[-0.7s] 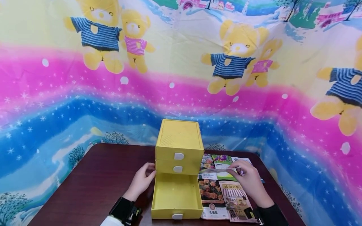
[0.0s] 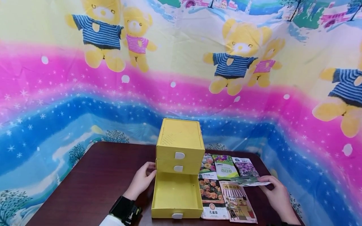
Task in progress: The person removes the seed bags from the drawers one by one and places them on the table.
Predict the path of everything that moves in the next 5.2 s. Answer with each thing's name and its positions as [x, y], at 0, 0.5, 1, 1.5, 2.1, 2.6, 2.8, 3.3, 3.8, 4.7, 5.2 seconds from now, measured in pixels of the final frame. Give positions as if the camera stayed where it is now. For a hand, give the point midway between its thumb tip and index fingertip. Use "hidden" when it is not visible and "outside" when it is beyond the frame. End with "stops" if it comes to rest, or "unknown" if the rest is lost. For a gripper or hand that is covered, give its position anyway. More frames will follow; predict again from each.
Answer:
green cucumber seed bag: [248, 181] [262, 189] [266, 195] [263, 198] [262, 201] [262, 202] [262, 202] [264, 204] stops
left hand: [157, 168] [157, 168] [157, 169] [157, 168] [157, 168] [157, 168] [157, 168] [157, 169] [157, 174] [156, 195] [156, 194]
right hand: [259, 183] [274, 193] [279, 202] [277, 211] [273, 219] unknown

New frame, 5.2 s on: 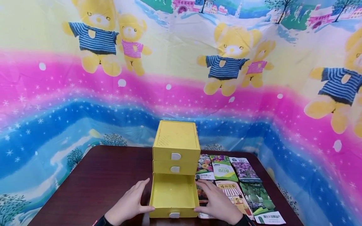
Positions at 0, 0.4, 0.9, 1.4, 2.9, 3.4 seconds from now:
yellow drawer with white handle: [174, 197] [174, 195] [174, 192] [174, 187] [174, 180] [174, 179]
left hand: [153, 194] [153, 192] [153, 188] [153, 181] [156, 168] [156, 169]
right hand: [194, 195] [195, 193] [195, 188] [194, 181] [191, 169] [191, 169]

